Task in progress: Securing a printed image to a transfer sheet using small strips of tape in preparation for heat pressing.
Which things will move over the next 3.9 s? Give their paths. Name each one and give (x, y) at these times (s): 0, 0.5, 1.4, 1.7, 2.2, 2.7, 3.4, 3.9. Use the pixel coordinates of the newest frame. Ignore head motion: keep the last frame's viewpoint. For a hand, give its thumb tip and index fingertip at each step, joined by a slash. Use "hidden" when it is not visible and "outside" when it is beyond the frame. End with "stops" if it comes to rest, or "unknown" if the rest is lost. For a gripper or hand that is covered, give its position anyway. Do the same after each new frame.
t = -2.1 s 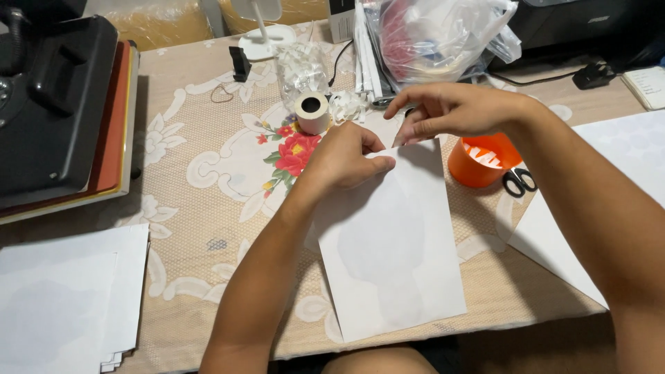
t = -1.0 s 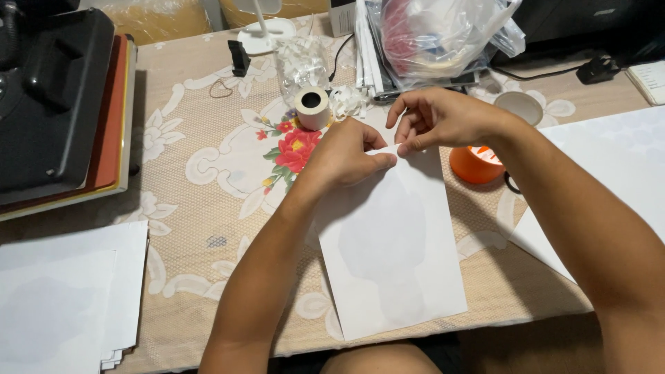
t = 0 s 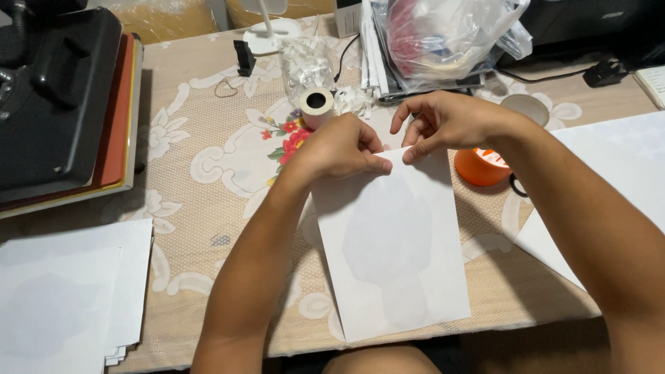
white paper with faint printed image: (391, 243) (395, 241) (360, 209) (372, 172) (375, 175) (370, 196) (364, 232) (365, 234)
left hand: (385, 169)/(382, 161) (346, 173)/(357, 158) (297, 150)/(299, 125) (275, 128)/(268, 106) (270, 170)/(270, 150) (303, 208)/(309, 190) (205, 328)/(243, 244) (295, 256)/(291, 255)
right hand: (409, 163)/(393, 137) (412, 160)/(398, 137) (425, 240)/(417, 206) (484, 220)/(478, 192) (483, 189)/(478, 179) (445, 208)/(461, 163) (449, 193)/(449, 162) (399, 179)/(395, 121)

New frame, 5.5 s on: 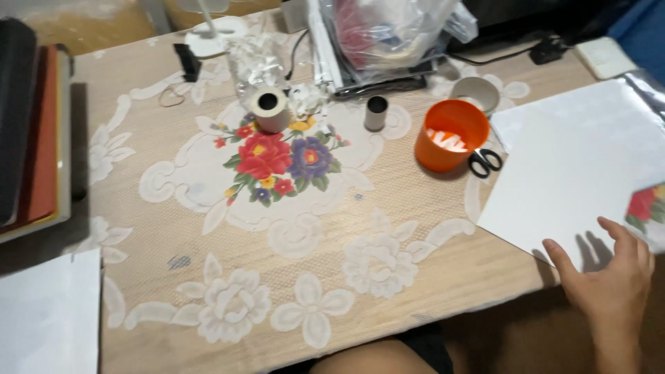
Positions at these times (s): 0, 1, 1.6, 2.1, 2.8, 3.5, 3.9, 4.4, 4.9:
stack of glossy white transfer sheets: (561, 195) (623, 201) outside (574, 170) (582, 189) (535, 187) (602, 272) (586, 322) (574, 290)
right hand: (553, 244)/(600, 222) (618, 268)/(654, 243) (585, 254)/(645, 242) (559, 245)/(594, 215) (589, 214)/(608, 197) outside outside (659, 252)/(625, 202) (627, 300)/(588, 258)

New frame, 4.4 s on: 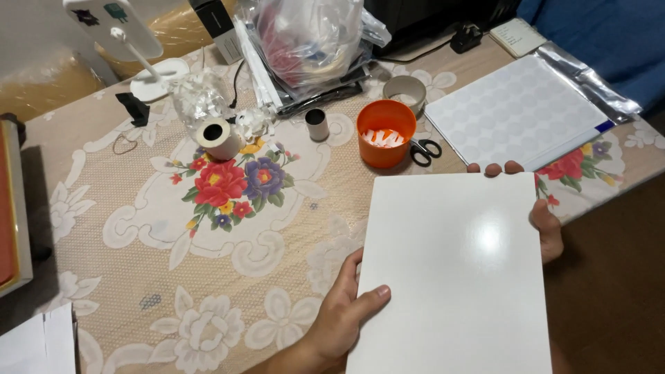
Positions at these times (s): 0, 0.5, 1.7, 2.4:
stack of glossy white transfer sheets: (453, 278) (455, 254) (486, 168) (481, 167)
left hand: (385, 288)/(380, 251) (400, 263)/(385, 217) (430, 224)/(422, 185) (420, 211)/(403, 203)
right hand: (538, 205)/(510, 168) (542, 252)/(510, 222) (529, 172)/(533, 162) (527, 166)/(545, 155)

